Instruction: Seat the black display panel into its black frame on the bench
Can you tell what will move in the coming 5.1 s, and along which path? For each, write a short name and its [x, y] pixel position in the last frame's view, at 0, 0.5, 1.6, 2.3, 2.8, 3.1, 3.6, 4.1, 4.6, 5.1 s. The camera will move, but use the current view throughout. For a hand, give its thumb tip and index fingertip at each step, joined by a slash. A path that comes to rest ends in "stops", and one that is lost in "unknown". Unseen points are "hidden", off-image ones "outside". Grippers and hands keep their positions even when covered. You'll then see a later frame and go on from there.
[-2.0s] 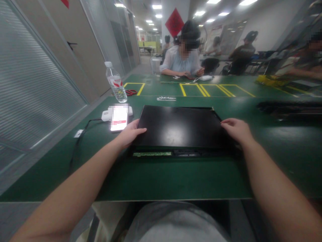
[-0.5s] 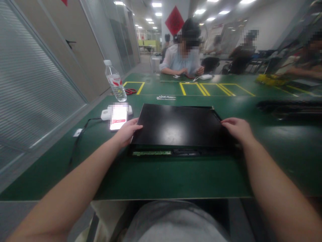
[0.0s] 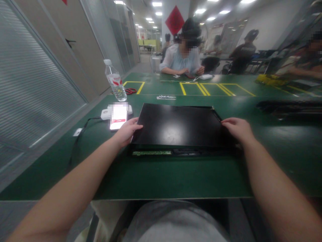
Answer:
left hand: [144, 128]/[146, 118] [144, 128]/[146, 118] [144, 128]/[146, 118] [146, 128]/[143, 123] [147, 130]/[143, 125] [147, 130]/[144, 125] [147, 131]/[143, 126] [148, 132]/[143, 125] [150, 139]/[150, 126] [145, 149]/[154, 135]

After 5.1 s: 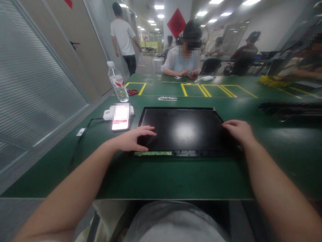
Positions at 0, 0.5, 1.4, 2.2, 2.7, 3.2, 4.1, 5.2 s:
left hand: [147, 150]/[155, 136] [147, 149]/[157, 139] [148, 149]/[156, 137] [148, 148]/[156, 139] [149, 135]/[150, 126] [143, 131]/[146, 123] [141, 124]/[140, 117] [147, 128]/[146, 120]
right hand: [225, 126]/[222, 127] [225, 126]/[223, 127] [218, 128]/[215, 124] [217, 130]/[213, 127] [225, 125]/[222, 124] [226, 127]/[224, 125] [224, 128]/[221, 127] [223, 128]/[221, 127]

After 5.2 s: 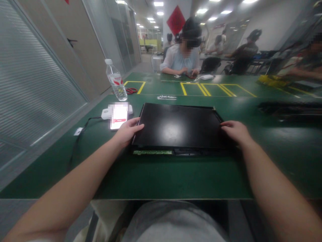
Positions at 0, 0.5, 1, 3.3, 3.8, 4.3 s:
black display panel: [180, 126] [180, 124] [181, 120] hidden hidden [216, 108]
left hand: [146, 127]/[145, 119] [146, 125]/[146, 117] [143, 121]/[143, 109] [149, 134]/[149, 126] [148, 134]/[149, 125] [141, 118]/[141, 112]
right hand: [222, 128]/[220, 126] [222, 128]/[220, 126] [225, 122]/[225, 122] unknown

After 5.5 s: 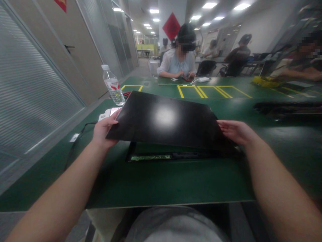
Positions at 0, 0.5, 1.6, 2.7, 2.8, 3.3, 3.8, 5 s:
black display panel: [169, 122] [171, 124] [176, 127] stops
left hand: [120, 123]/[126, 107] [130, 124]/[130, 113] [141, 131]/[138, 120] [143, 132]/[141, 121] [143, 132]/[141, 121] [142, 131]/[141, 121] [142, 132]/[141, 121] [145, 134]/[145, 121]
right hand: [221, 124]/[217, 122] [224, 123]/[222, 121] [227, 124]/[227, 121] [224, 127]/[222, 127] [224, 127]/[221, 128] [224, 127]/[221, 127] [224, 128]/[221, 127] [221, 128]/[219, 129]

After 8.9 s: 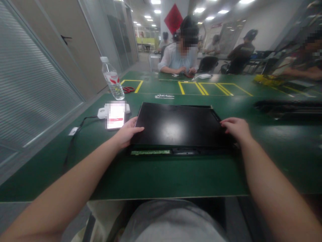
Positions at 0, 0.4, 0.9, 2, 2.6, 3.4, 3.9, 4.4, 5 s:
left hand: [146, 130]/[145, 119] [146, 130]/[145, 119] [146, 131]/[146, 120] [146, 130]/[143, 120] [146, 129]/[145, 119] [147, 123]/[145, 118] [146, 129]/[143, 125] stops

